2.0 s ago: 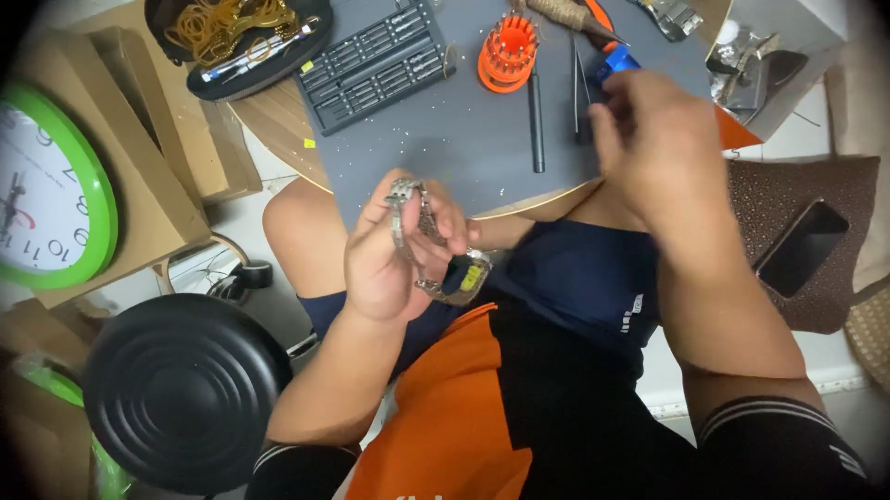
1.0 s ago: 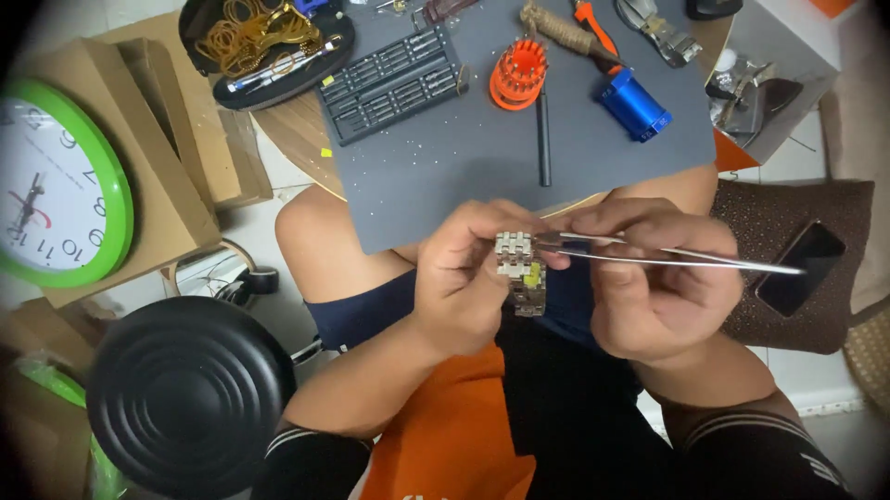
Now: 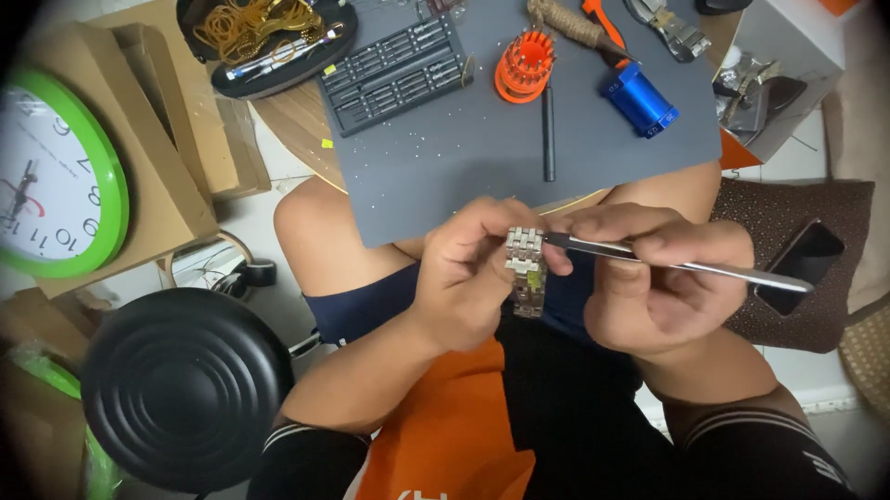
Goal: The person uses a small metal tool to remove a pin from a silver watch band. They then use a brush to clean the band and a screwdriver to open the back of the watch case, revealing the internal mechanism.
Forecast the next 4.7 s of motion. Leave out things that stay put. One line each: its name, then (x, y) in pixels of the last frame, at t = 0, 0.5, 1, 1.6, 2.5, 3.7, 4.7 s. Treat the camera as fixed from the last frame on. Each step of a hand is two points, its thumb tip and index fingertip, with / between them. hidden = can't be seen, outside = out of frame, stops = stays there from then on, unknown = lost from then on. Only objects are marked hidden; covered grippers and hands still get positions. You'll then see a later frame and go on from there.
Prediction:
silver metal wristwatch: (526, 269) (492, 252) (511, 260) (435, 207) (457, 211) (518, 227) (530, 239)
metal tweezers: (674, 261) (728, 239) (690, 232) (566, 104) (611, 128) (589, 123) (589, 123)
left hand: (515, 251)/(537, 248) (474, 227)/(482, 230) (512, 222)/(528, 203) (419, 154)/(436, 153) (447, 172)/(466, 157) (526, 238)/(520, 208) (515, 239)/(529, 206)
right hand: (621, 260)/(646, 249) (668, 217)/(712, 215) (635, 224)/(663, 213) (544, 119)/(541, 111) (597, 128)/(611, 101) (553, 232)/(548, 201) (572, 227)/(555, 206)

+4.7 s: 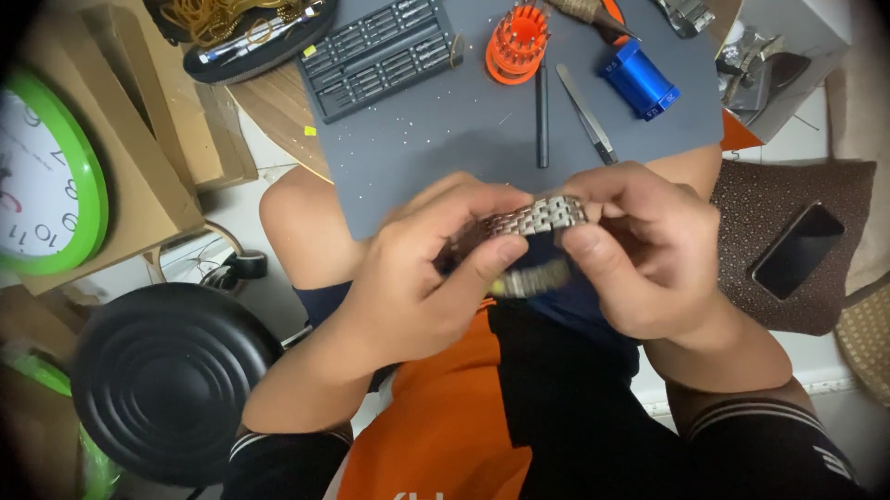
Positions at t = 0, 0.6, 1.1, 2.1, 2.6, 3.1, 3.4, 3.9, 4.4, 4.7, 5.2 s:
silver metal wristwatch: (528, 236) (543, 255) (471, 155) (564, 240) (540, 189) (459, 170) (448, 172) (414, 182) (425, 191) (433, 203) (506, 242)
left hand: (513, 238)/(528, 201) (540, 276)/(542, 239) (508, 248)/(555, 247) (546, 259)/(548, 264) (509, 260)/(519, 275) (354, 155)/(372, 168) (344, 169)/(360, 186) (322, 200)/(331, 202) (340, 235)/(334, 213) (342, 247)/(332, 221) (458, 199)/(449, 199)
right hand: (574, 224)/(555, 199) (574, 271)/(574, 239) (635, 281)/(599, 258) (589, 275)/(570, 254) (698, 204)/(684, 168) (743, 84)/(713, 71) (710, 120)/(694, 98) (667, 159)/(642, 136) (689, 150)/(668, 131) (629, 184)/(605, 192) (544, 297)/(510, 278)

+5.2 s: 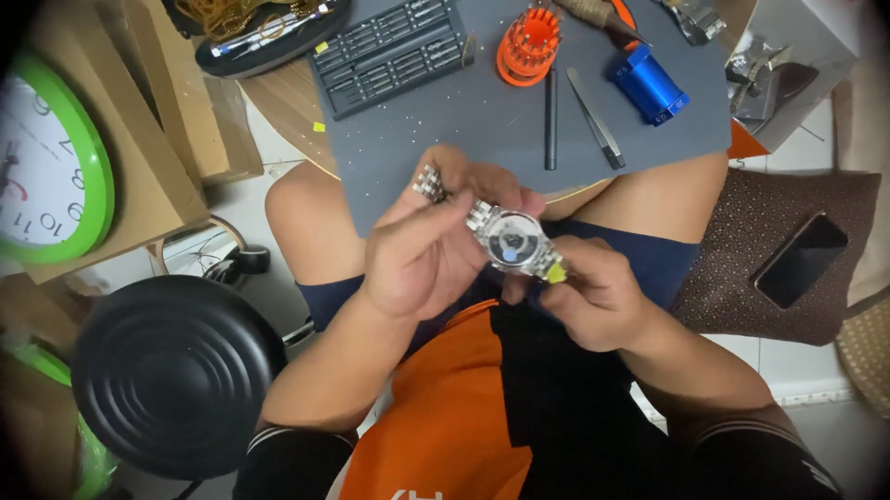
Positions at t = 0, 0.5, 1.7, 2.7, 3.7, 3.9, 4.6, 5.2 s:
silver metal wristwatch: (515, 242) (486, 243) (518, 245) (551, 270) (537, 259) (535, 256) (538, 241) (525, 231)
black screwdriver: (551, 118) (551, 118) (848, 176) (758, 336) (743, 333) (742, 326) (749, 269) (742, 240)
left hand: (468, 197)/(459, 197) (475, 238)/(507, 215) (506, 253)/(545, 236) (586, 297)/(567, 260) (585, 281)/(553, 243) (580, 271)/(546, 236) (584, 258)/(539, 234) (575, 245)/(535, 225)
right hand: (550, 296)/(516, 278) (490, 280)/(492, 262) (851, 236)/(854, 198) (778, 353)/(763, 303) (691, 307)/(677, 280) (681, 273)/(689, 274) (709, 269)/(673, 231) (708, 248)/(682, 218)

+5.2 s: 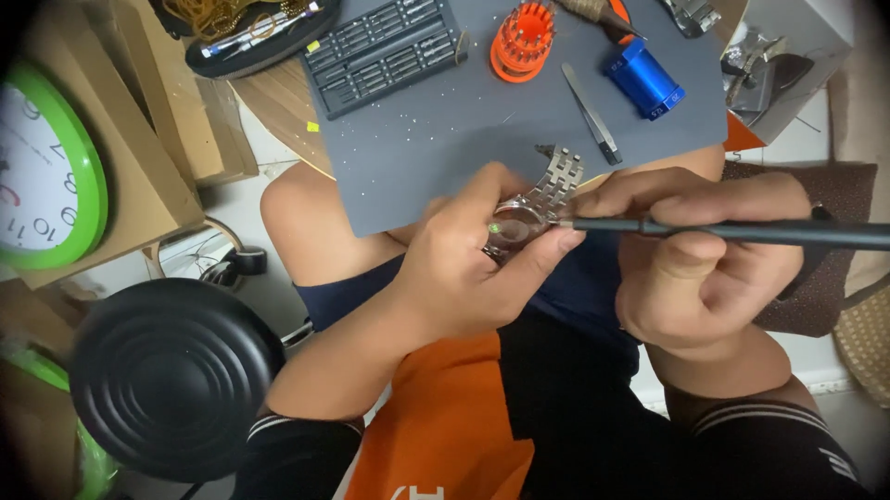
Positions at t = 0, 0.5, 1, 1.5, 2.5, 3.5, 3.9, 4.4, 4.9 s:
silver metal wristwatch: (519, 225) (519, 227) (490, 231) (491, 245) (562, 235) (570, 231) (572, 233) (565, 227) (564, 227)
black screwdriver: (737, 231) (718, 246) (788, 254) (672, 256) (641, 221) (680, 130) (705, 154) (711, 162) (710, 169)
left hand: (569, 239)/(528, 219) (591, 250)/(516, 222) (533, 258)/(508, 229) (535, 277)/(505, 245) (528, 243)/(560, 218) (556, 287)/(539, 272) (542, 290)/(545, 261) (531, 279)/(534, 264) (526, 277)/(533, 259)
right hand: (703, 239)/(677, 209) (711, 267)/(692, 221) (685, 297)/(780, 252) (668, 286)/(695, 249) (592, 241)/(588, 184) (637, 192)/(583, 159) (651, 221)/(600, 179) (653, 240)/(615, 206) (649, 240)/(627, 201)

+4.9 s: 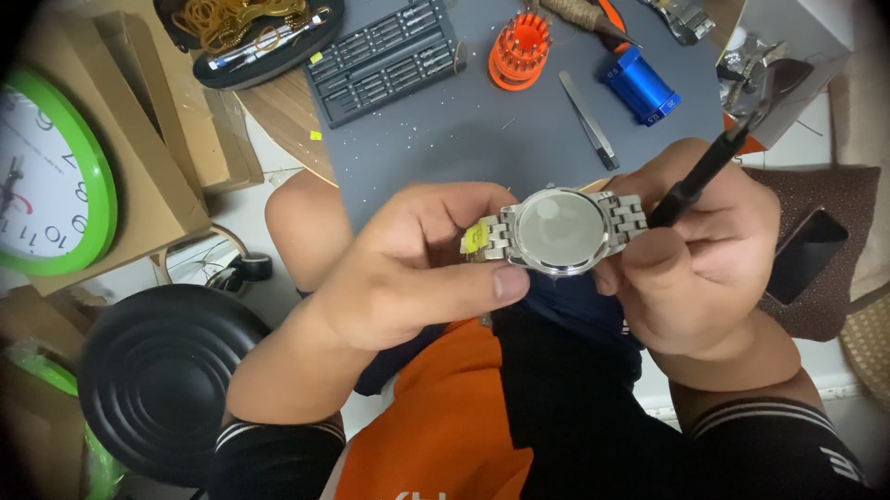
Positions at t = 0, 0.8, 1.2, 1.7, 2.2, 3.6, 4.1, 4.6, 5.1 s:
silver metal wristwatch: (559, 231) (508, 240) (505, 247) (506, 251) (507, 245) (497, 217) (498, 220) (491, 221) (489, 222)
left hand: (522, 279)/(530, 262) (524, 260)/(520, 245) (547, 276)/(527, 224) (549, 267)/(519, 217) (550, 263)/(523, 224) (526, 226)/(498, 212) (525, 231)/(499, 217) (521, 230)/(496, 220) (516, 231)/(492, 223)
right hand: (641, 243)/(621, 205) (599, 291)/(589, 250) (592, 280)/(564, 240) (593, 272)/(567, 236) (590, 273)/(561, 231) (589, 244)/(536, 206) (604, 262)/(544, 207) (591, 249)/(531, 207) (588, 249)/(534, 210)

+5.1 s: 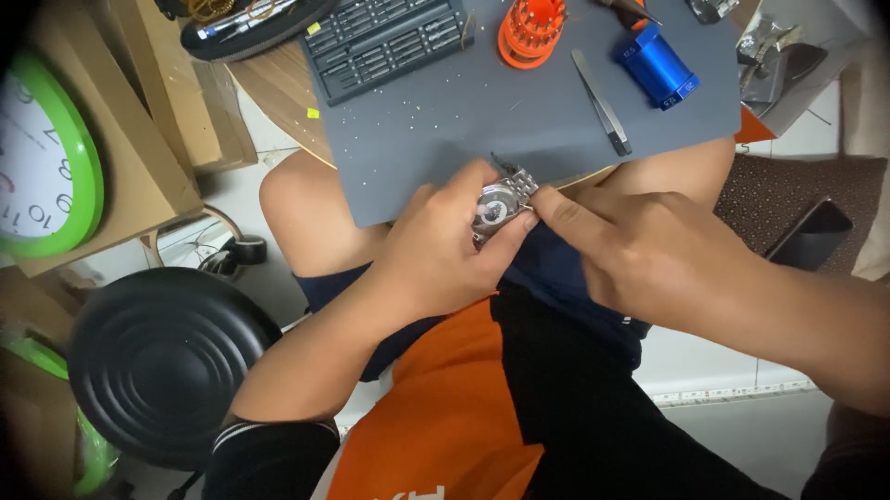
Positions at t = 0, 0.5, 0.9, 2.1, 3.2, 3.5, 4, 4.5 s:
silver metal wristwatch: (498, 207) (496, 203) (497, 204) (496, 208) (499, 214) (500, 189) (453, 148) (483, 151)
left hand: (527, 217)/(501, 208) (530, 217)/(504, 209) (532, 215)/(502, 208) (531, 220)/(497, 211) (538, 227)/(513, 207) (543, 204)/(514, 196) (495, 162)/(472, 157) (457, 139)/(499, 158)
right hand: (599, 237)/(545, 195) (597, 238)/(544, 193) (595, 235)/(547, 190) (596, 237)/(547, 193) (610, 238)/(555, 202) (623, 213)/(555, 189) (640, 69)/outside (613, 8)/outside

